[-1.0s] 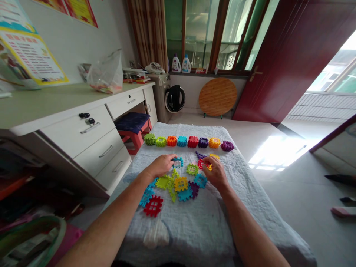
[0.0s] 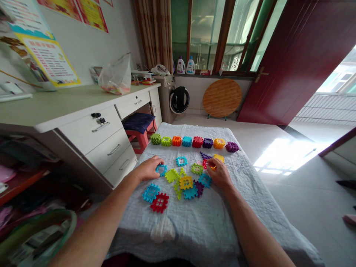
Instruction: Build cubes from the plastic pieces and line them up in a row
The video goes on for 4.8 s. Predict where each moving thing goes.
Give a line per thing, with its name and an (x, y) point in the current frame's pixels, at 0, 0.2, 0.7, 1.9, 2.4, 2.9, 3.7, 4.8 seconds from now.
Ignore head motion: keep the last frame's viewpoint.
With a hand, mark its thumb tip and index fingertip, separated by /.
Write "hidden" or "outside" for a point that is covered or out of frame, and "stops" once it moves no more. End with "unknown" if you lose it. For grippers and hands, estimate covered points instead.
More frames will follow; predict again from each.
blue square window tile: (181, 161) (181, 161) (181, 161) (188, 138) (189, 138) hidden hidden hidden
blue square frame tile: (161, 170) (161, 167) (180, 157) (187, 137) stops
blue square lattice tile: (151, 193) (151, 193) (151, 193) (151, 193) (151, 193) (151, 193) (174, 162) (182, 157)
left hand: (157, 174)/(163, 167) (159, 171)/(165, 162) (180, 162)/(180, 153) (184, 142)/(188, 136) (185, 142)/(191, 135) (169, 168)/(177, 156) (173, 163)/(175, 163) (177, 164)/(179, 159)
right hand: (209, 167)/(206, 164) (209, 167)/(206, 164) (209, 166)/(206, 164) (210, 165)/(208, 163) (211, 164)/(208, 162) (209, 166)/(207, 163) (205, 169)/(203, 167) (204, 187)/(200, 175)

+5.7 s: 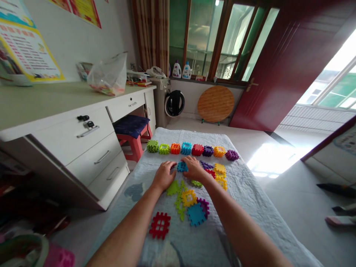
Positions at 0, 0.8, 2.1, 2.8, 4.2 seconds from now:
blue square lattice tile: (182, 168) (186, 143) hidden hidden hidden
blue square cutout tile: (182, 165) (187, 141) (188, 145) (188, 145) hidden
solid blue square tile: (196, 214) (196, 214) (194, 215) (203, 184) (187, 143)
yellow square window tile: (189, 198) (189, 198) (189, 198) (195, 180) (198, 179)
right hand: (185, 173)/(181, 161) (186, 146)/(186, 137) (196, 226)/(188, 209) (202, 184)/(203, 173) (188, 148)/(186, 138)

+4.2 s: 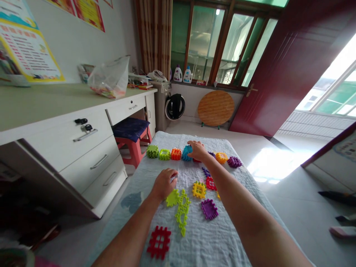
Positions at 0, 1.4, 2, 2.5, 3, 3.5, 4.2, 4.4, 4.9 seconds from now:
solid yellow square tile: (226, 178) (226, 178) (226, 178) (226, 178) (224, 176) (206, 187) stops
right hand: (189, 154)/(187, 144) (194, 153)/(195, 141) (199, 194)/(195, 177) (213, 178)/(212, 168) (220, 180)/(220, 170) (201, 196)/(199, 179) (201, 194)/(199, 180) (202, 192)/(200, 181) (200, 194)/(198, 180)

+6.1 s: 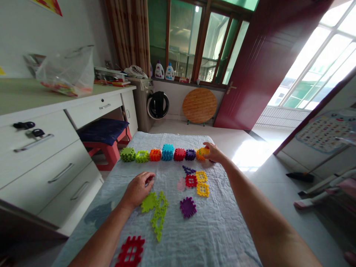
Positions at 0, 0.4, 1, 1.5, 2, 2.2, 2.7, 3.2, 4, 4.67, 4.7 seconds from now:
green square window tile: (200, 156) (190, 180) (190, 180) (190, 180) (179, 176) (170, 180) (174, 183) (166, 191) (166, 189) (125, 151) (126, 150)
solid yellow square tile: (205, 151) (195, 173) (204, 149) (201, 154) stops
red square window tile: (191, 181) (191, 181) (191, 181) (191, 181) (179, 184) (171, 189) (175, 186) (179, 183) stops
left hand: (152, 182)/(156, 178) (152, 182)/(156, 178) (152, 181)/(156, 178) (152, 182)/(156, 178) (154, 183)/(157, 179) (154, 183)/(158, 179) (154, 183)/(158, 178) (161, 187)/(164, 176) (168, 198)/(168, 185) (127, 155)/(126, 149) (128, 155)/(127, 149)
right hand: (204, 156)/(203, 145) (195, 181)/(190, 165) (205, 154)/(202, 143) (200, 162)/(197, 153) (181, 181)/(178, 175) (174, 184)/(169, 178) (177, 185)/(173, 186) (185, 172)/(182, 165) (183, 189)/(180, 184) (186, 187)/(183, 183) (187, 187)/(183, 183)

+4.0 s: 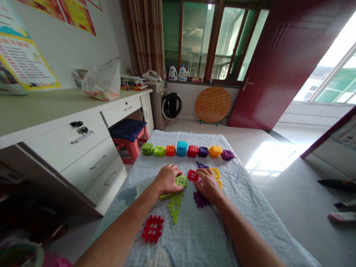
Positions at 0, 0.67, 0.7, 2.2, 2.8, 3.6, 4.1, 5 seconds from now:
green square window tile: (181, 180) (146, 145) stops
red square window tile: (152, 228) (152, 228) (152, 228) (152, 228) (152, 228) (153, 228) (185, 178) (197, 172)
left hand: (183, 188)/(182, 177) (147, 149)/(146, 144) (147, 149)/(147, 144) (173, 173)/(175, 164) (168, 172)/(171, 168) stops
right hand: (196, 182)/(193, 177) (199, 180)/(196, 176) (199, 180)/(196, 176) (195, 180)/(193, 178) (199, 172)/(201, 170) (148, 254)/(154, 220) (186, 177)/(182, 174) (193, 176)/(195, 168)

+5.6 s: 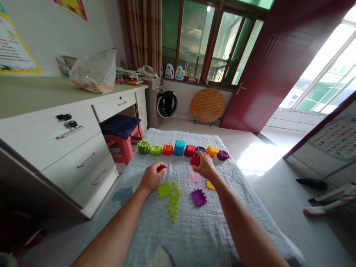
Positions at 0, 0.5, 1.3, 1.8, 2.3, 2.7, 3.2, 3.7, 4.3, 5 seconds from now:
red square window tile: (195, 162) (190, 147) hidden hidden hidden hidden hidden hidden hidden hidden
red square window tile: (195, 159) (190, 145) stops
yellow square frame tile: (210, 184) (210, 184) (210, 184) (210, 184) (210, 184) (199, 178) (200, 178) (200, 178) (199, 179) (214, 153)
yellow square cutout tile: (212, 172) (212, 172) (212, 172) (210, 172) (208, 170) (207, 177) (212, 177) (214, 176) (200, 177) (215, 151)
right hand: (194, 166)/(195, 154) (192, 150)/(190, 140) (198, 149)/(197, 136) (214, 175)/(211, 165) (210, 171)/(208, 172) (202, 179)/(203, 176) (213, 179)/(213, 181) (213, 183)/(212, 172) (199, 183)/(199, 175) (215, 158)/(214, 149)

